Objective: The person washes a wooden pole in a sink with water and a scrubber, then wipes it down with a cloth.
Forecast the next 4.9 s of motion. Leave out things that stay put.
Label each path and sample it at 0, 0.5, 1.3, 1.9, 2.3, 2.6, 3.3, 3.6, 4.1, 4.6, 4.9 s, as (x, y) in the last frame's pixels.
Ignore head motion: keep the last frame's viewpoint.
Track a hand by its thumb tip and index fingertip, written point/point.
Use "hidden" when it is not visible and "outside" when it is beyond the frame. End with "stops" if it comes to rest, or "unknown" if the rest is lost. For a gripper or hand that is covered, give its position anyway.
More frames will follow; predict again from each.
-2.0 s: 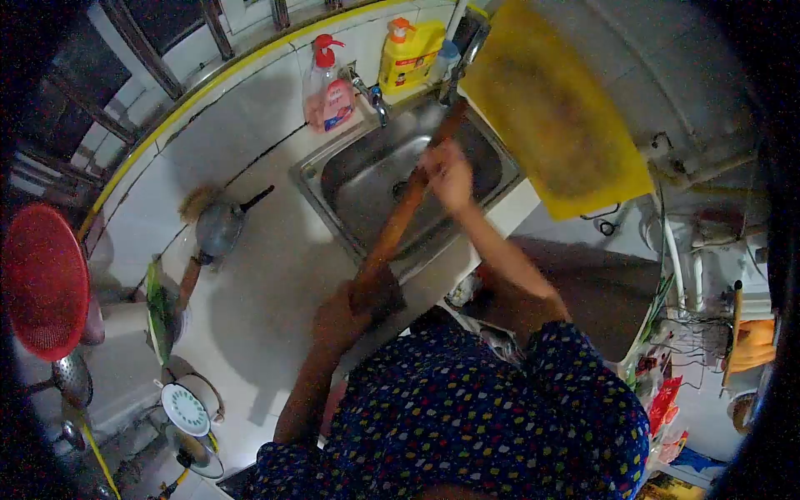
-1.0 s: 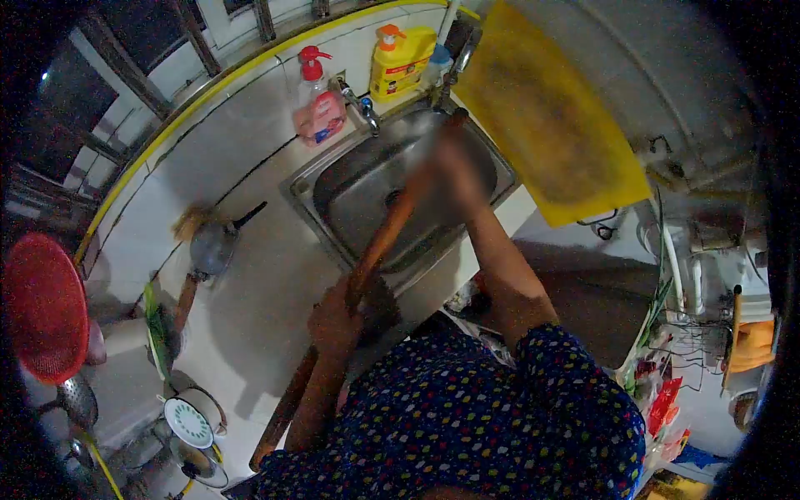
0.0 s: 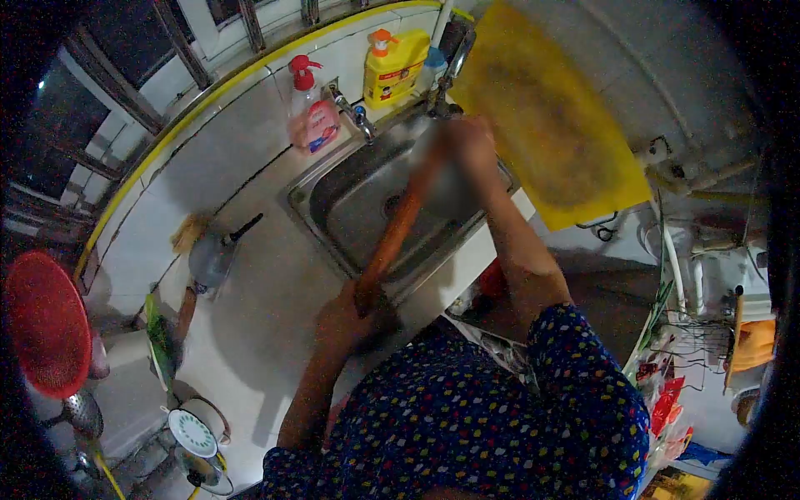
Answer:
long wooden pole: (369, 282) (370, 285) (376, 275) (377, 269) (386, 269) (379, 275) (384, 292) (384, 279) (384, 270) stops
steel wool scrubber: hidden (459, 134) (424, 187) (388, 242) (428, 168) (413, 173) (443, 163) (438, 163) (429, 163) (428, 160) (456, 129)
left hand: (377, 310)/(357, 288) (382, 304)/(363, 282) (385, 298)/(366, 271) (378, 290)/(368, 260) (383, 294)/(372, 262) (390, 295)/(377, 273) (404, 331)/(392, 298) (400, 321)/(391, 301) (384, 295)/(369, 268) (380, 285)/(369, 254) (380, 288)/(372, 258)
right hand: (447, 131)/(448, 128) (453, 132)/(456, 127) (396, 227)/(394, 220) (389, 249)/(387, 240) (431, 164)/(428, 157) (424, 168)/(423, 161) (441, 161)/(441, 155) (422, 189)/(422, 181) (432, 169)/(435, 163) (436, 152)/(436, 146) (456, 123)/(459, 119)

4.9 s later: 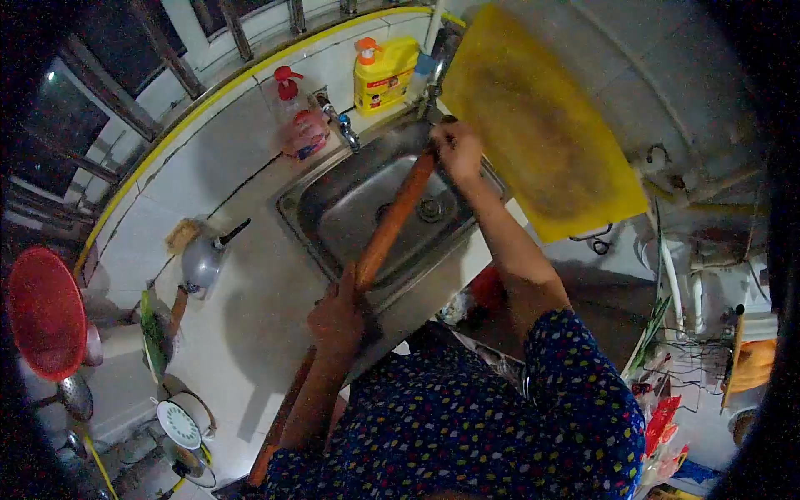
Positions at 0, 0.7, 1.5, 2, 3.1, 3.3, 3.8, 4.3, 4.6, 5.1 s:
long wooden pole: (360, 280) (356, 283) (362, 277) (368, 271) (347, 290) (353, 297) (361, 302) (365, 304) (363, 300) (366, 297)
steel wool scrubber: (440, 137) (435, 149) hidden hidden (351, 278) (400, 205) (395, 243) (393, 258) (378, 266) (406, 223)
left hand: (355, 296)/(349, 266) (355, 298)/(350, 265) (366, 292)/(358, 255) (379, 283)/(374, 258) (357, 318)/(360, 295) (361, 324)/(363, 302) (364, 328)/(372, 310) (368, 331)/(375, 315) (370, 325)/(372, 307) (371, 321)/(375, 303)
right hand: (440, 131)/(444, 127) (433, 147)/(437, 143) (379, 237)/(378, 230) (389, 224)/(391, 217) (362, 267)/(362, 261) (399, 213)/(400, 205) (397, 245)/(393, 239) (396, 256)/(395, 249) (387, 268)/(386, 260) (406, 232)/(406, 223)

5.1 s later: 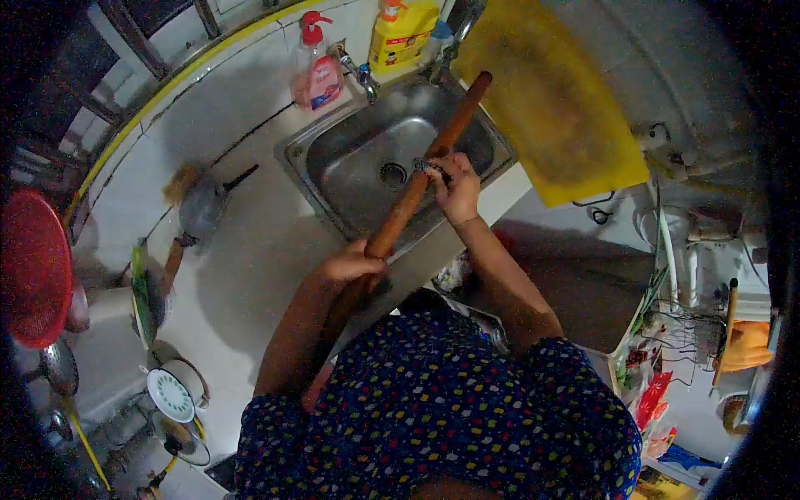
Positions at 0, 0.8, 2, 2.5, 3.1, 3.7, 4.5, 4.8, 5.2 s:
long wooden pole: (381, 242) (377, 236) (374, 242) (368, 237) (376, 239) (375, 240) (368, 243) (365, 237) (363, 239)
steel wool scrubber: (426, 167) (422, 160) (430, 162) (371, 233) (407, 181) (393, 209) (404, 189) (425, 142) (425, 151)
left hand: (387, 266)/(389, 250) (376, 255)/(369, 230) (379, 270)/(379, 236) (376, 259)/(378, 231) (379, 254)/(378, 238) (376, 262)/(367, 243) (367, 264)/(356, 253) (364, 264)/(352, 252) (362, 258)/(350, 235)
right hand: (425, 177)/(426, 167) (423, 165)/(426, 160) (430, 161)/(428, 152) (375, 231)/(376, 223) (403, 188)/(406, 181) (391, 209)/(393, 201) (396, 188)/(401, 178) (419, 145)/(425, 139) (424, 146)/(421, 143)

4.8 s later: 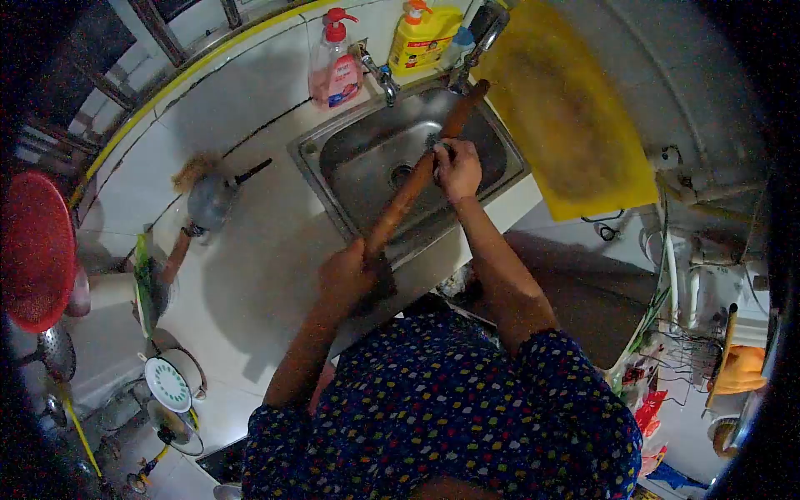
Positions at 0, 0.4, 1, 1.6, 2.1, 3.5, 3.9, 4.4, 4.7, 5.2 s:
steel wool scrubber: (441, 149) (441, 157) (402, 196) (392, 221) (427, 185) (435, 186) (433, 177) (437, 173) (407, 216) (416, 202)
left hand: (374, 267)/(362, 254) (372, 261)/(360, 236) (368, 259)/(361, 239) (374, 267)/(361, 242) (384, 274)/(369, 254) (390, 272)/(392, 253) (380, 261)/(376, 225) (393, 264)/(393, 242) (384, 255)/(379, 228) (385, 265)/(375, 249)
right hand: (435, 151)/(441, 145) (441, 153)/(437, 149) (397, 196)/(397, 188) (393, 214)/(393, 208) (426, 184)/(427, 175) (425, 188)/(429, 180) (423, 176)/(430, 168) (438, 170)/(435, 166) (396, 210)/(399, 203) (415, 195)/(417, 190)

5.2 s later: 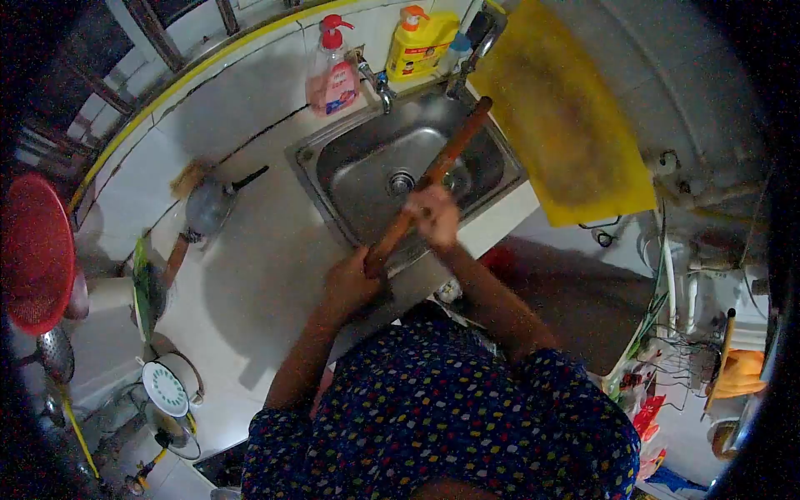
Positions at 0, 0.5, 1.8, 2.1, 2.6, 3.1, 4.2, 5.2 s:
long wooden pole: (378, 255) (380, 250) (355, 228) (357, 236) (357, 236) (357, 236) (342, 254) (336, 246)
steel wool scrubber: (412, 210) (414, 208) (417, 187) (420, 197) (427, 201) (426, 201) (388, 141) (409, 190)
left hand: (381, 273)/(371, 257) (384, 267)/(374, 247) (361, 207)/(357, 187) (390, 101)/(391, 87) (367, 96)/(369, 96) (383, 125)/(384, 123) (347, 260)/(338, 248) (339, 253)/(332, 236)
right hand: (411, 203)/(413, 198) (411, 205)/(412, 200) (412, 191)/(415, 190) (421, 201)/(424, 192) (425, 200)/(428, 193) (421, 200)/(421, 191) (385, 125)/(381, 133) (408, 198)/(408, 187)

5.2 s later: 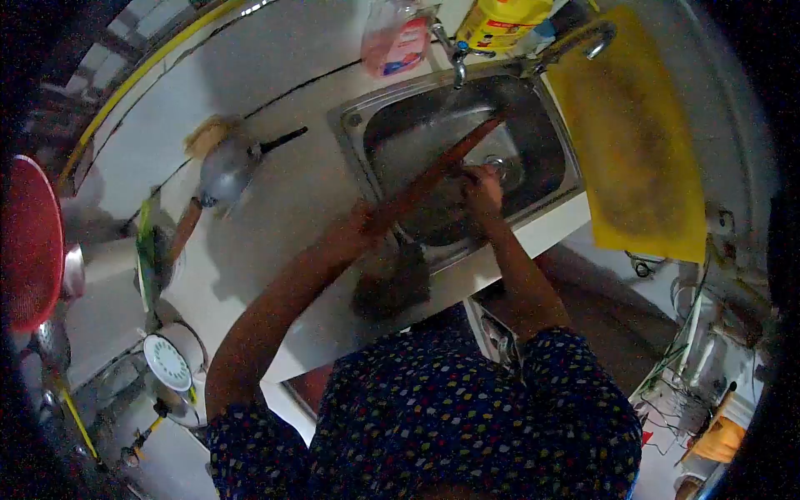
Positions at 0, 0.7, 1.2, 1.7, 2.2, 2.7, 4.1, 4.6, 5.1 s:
long wooden pole: (372, 225) (333, 196) (337, 194) (341, 192) (343, 202) (350, 208) (350, 212) (364, 219) (361, 227)
dark cleaning cloth: (391, 285) (356, 226) (372, 290) (367, 206) (484, 210) (455, 146) (419, 194) (474, 168) (473, 141)
left hand: (379, 240)/(372, 217) (356, 206)/(348, 183) (359, 210)/(352, 191) (368, 198)/(359, 194) (359, 214)/(353, 201) (356, 211)/(351, 196) (357, 212)/(355, 194) (355, 228)/(362, 197) (348, 245)/(352, 212)
right hand: (461, 184)/(462, 172) (355, 237)/(349, 220) (378, 314)/(361, 306) (364, 221)/(358, 204) (488, 230)/(483, 219) (452, 104)/(451, 106) (425, 164)/(422, 150) (471, 142)/(475, 140) (470, 113)/(468, 106)

